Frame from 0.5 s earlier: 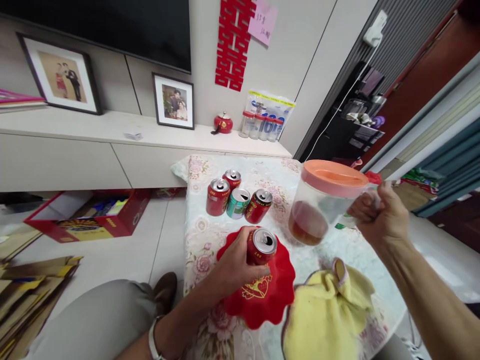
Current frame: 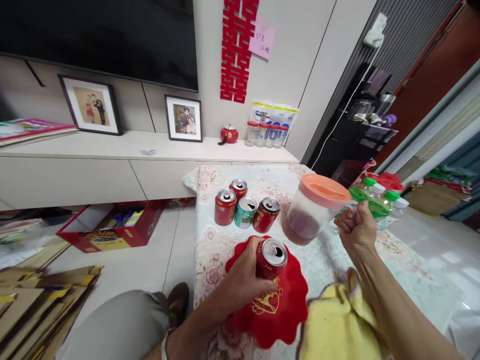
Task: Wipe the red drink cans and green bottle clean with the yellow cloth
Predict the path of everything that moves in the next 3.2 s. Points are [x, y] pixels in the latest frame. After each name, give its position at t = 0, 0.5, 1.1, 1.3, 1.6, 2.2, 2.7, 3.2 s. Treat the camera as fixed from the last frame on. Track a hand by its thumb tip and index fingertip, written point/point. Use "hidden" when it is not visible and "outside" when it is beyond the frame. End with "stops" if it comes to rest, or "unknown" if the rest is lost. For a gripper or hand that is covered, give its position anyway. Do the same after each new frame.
red drink can: [271, 260] [269, 261] [269, 261] [276, 265] [286, 279] [294, 288] [296, 289] [289, 283]
yellow cloth: [341, 324] [341, 324] [345, 355] outside outside outside outside outside
left hand: [273, 288]/[271, 251] [276, 287]/[271, 252] [284, 276]/[266, 237] [292, 276]/[275, 247] [300, 287]/[283, 255] [306, 295]/[294, 262] [304, 291]/[296, 264] [309, 293]/[288, 262]
right hand: [363, 198]/[360, 217] [369, 216]/[358, 218] [350, 291]/[342, 290] [357, 282]/[347, 280] [341, 265]/[337, 265] [312, 287]/[300, 276] [317, 302]/[316, 313] [313, 298]/[305, 298]

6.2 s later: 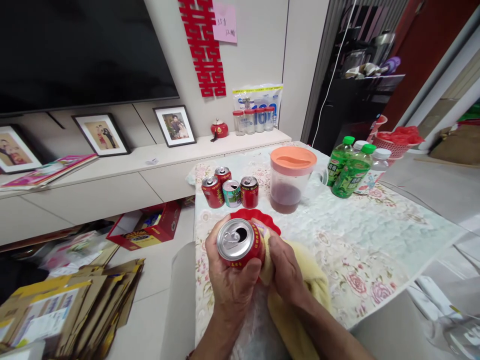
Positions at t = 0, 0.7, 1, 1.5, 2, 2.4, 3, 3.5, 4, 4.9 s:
red drink can: [241, 245] [244, 240] [233, 236] [230, 230] [251, 225] [267, 235] [282, 241] [252, 230] [266, 238] [253, 237]
yellow cloth: [300, 295] [293, 302] [302, 301] [304, 303] [314, 278] [293, 290] [296, 287] [310, 260] [287, 265] [308, 258]
left hand: [256, 257]/[223, 220] [244, 239]/[226, 215] [227, 228]/[214, 212] [226, 221]/[214, 208] [251, 219]/[238, 205] [274, 242]/[258, 212] [281, 253]/[270, 219] [245, 239]/[238, 216] [255, 248]/[250, 219] [255, 247]/[232, 220]
right hand: [269, 235]/[248, 224] [269, 230]/[266, 254] [279, 237]/[272, 236] [285, 239]/[287, 251] [350, 210]/[341, 205] [293, 232]/[290, 213] [302, 219]/[284, 216] [268, 249]/[271, 219] [285, 238]/[276, 213] [271, 251]/[270, 222]

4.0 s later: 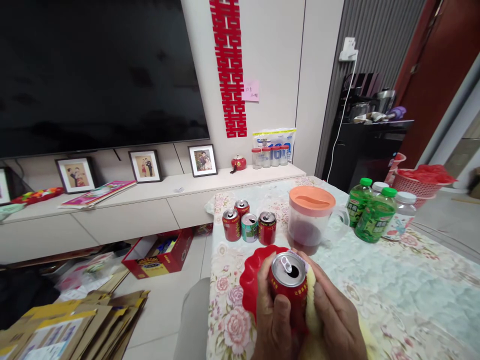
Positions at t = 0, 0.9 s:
red drink can: [289, 283] [276, 279]
yellow cloth: [313, 320] [337, 315]
left hand: [278, 293]/[271, 258] [279, 292]/[252, 257]
right hand: [310, 285]/[298, 255] [293, 299]/[291, 264]

